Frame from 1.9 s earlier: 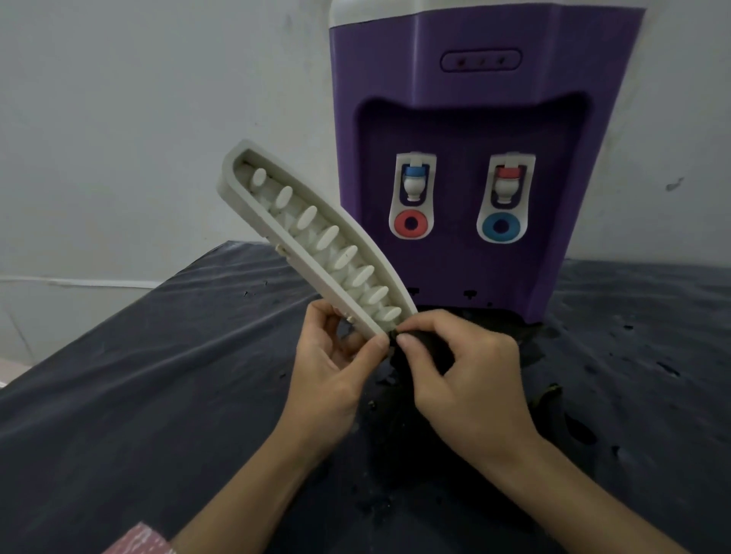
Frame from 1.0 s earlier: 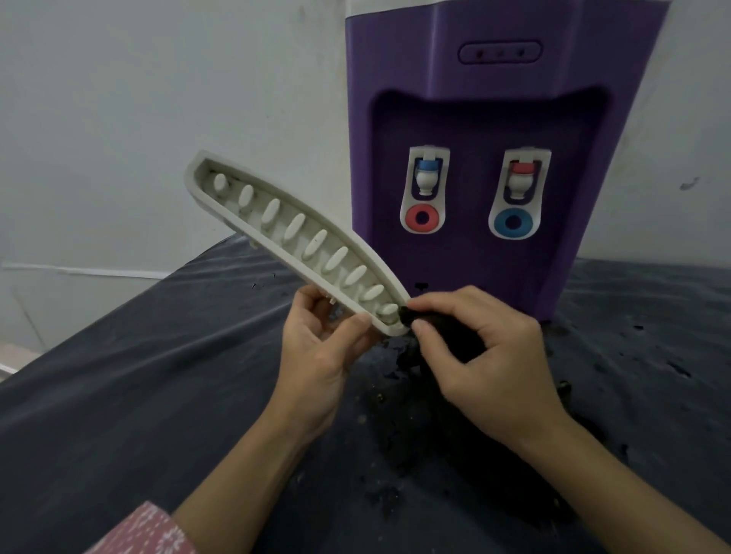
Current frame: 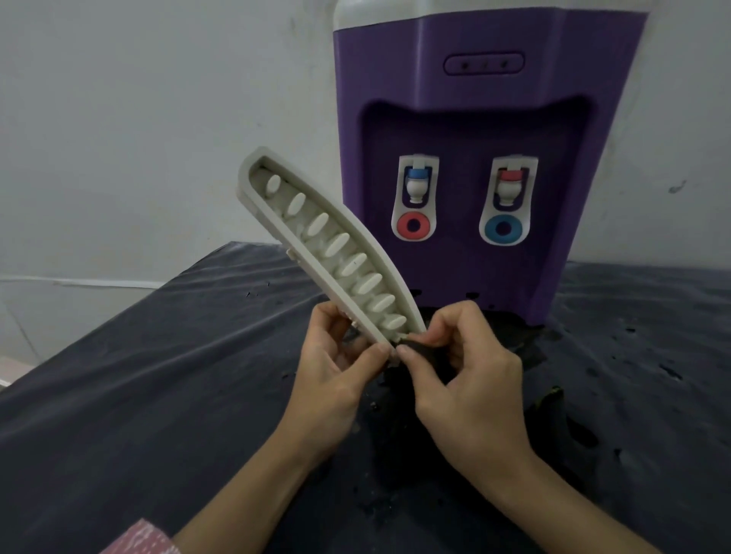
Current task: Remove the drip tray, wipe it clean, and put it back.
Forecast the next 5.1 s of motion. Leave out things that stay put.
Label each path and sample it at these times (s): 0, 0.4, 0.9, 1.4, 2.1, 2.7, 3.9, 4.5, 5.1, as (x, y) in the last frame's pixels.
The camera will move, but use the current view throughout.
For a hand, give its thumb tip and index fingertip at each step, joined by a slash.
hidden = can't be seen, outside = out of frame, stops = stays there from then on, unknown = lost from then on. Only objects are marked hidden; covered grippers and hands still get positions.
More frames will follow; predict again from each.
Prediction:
white plastic drip tray: (333, 246) (318, 247) (305, 247) (380, 259) (396, 283) (401, 300) (386, 382) (406, 389) (413, 373)
dark cleaning cloth: (432, 428) (447, 408) (441, 435) (462, 382) (475, 407) (480, 398) (486, 399) (480, 432) (483, 433)
left hand: (389, 345)/(370, 305) (380, 337)/(361, 299) (373, 333)/(352, 291) (389, 349)/(381, 304) (390, 372)/(393, 314) (375, 376)/(393, 320) (393, 344)/(417, 329) (417, 359)/(437, 317) (421, 355)/(429, 298)
right hand: (399, 346)/(426, 343) (412, 320)/(438, 309) (411, 334)/(416, 332) (472, 271)/(491, 243) (458, 282)/(445, 270) (453, 293)/(442, 282) (464, 289)/(478, 258) (439, 301)/(514, 230) (443, 292)/(476, 205)

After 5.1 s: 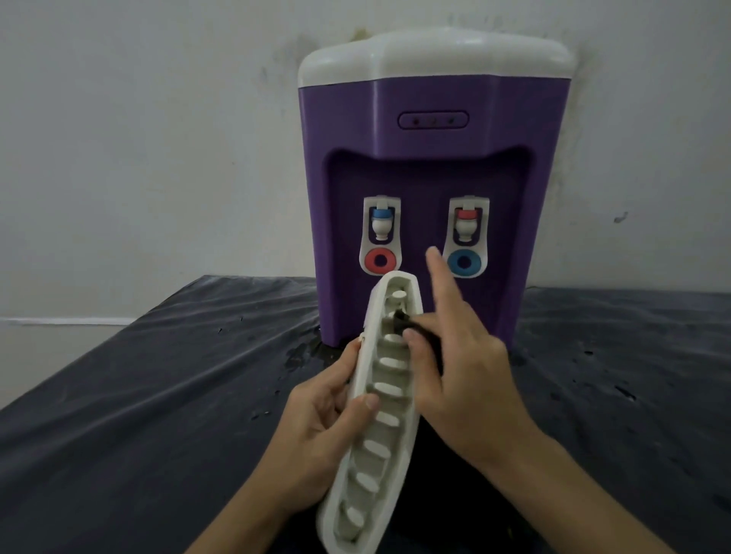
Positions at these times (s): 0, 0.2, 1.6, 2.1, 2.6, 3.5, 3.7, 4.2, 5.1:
white plastic drip tray: (377, 411) (369, 406) hidden hidden (369, 371) (421, 337) (419, 341) (414, 334) (415, 345)
dark cleaning cloth: (445, 468) (452, 446) hidden (456, 426) (502, 456) (502, 456) (502, 456) (502, 456) (511, 409)
right hand: (405, 328)/(429, 248) (407, 313)/(456, 238) unknown

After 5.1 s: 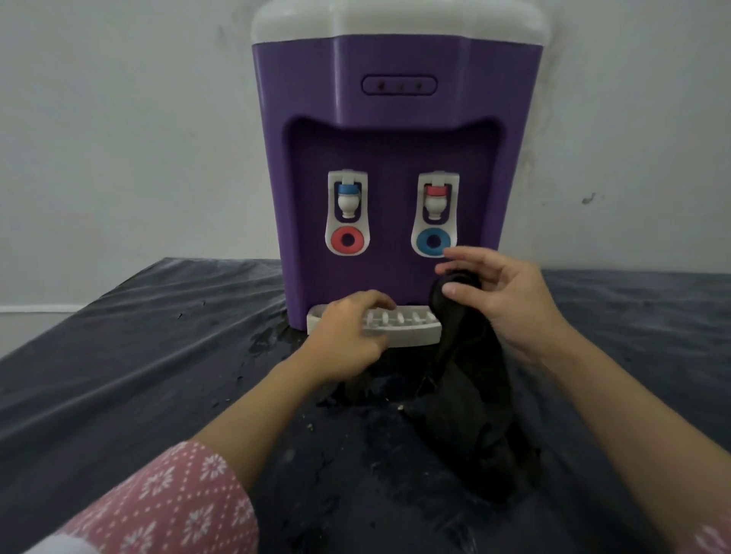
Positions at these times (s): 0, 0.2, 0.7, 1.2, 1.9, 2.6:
dark cleaning cloth: (474, 388) (484, 390) (510, 456) (527, 401) (127, 271) (108, 283)
left hand: (384, 334)/(394, 303) (449, 362)/(439, 346) (454, 382)/(466, 375) (404, 238)/(400, 240) (187, 285)/(210, 308) (100, 269)/(123, 269)
right hand: (441, 292)/(439, 256) (468, 292)/(469, 250) (510, 410)/(494, 327) (509, 204)/(479, 227) (288, 203)/(255, 208) (171, 278)/(175, 277)

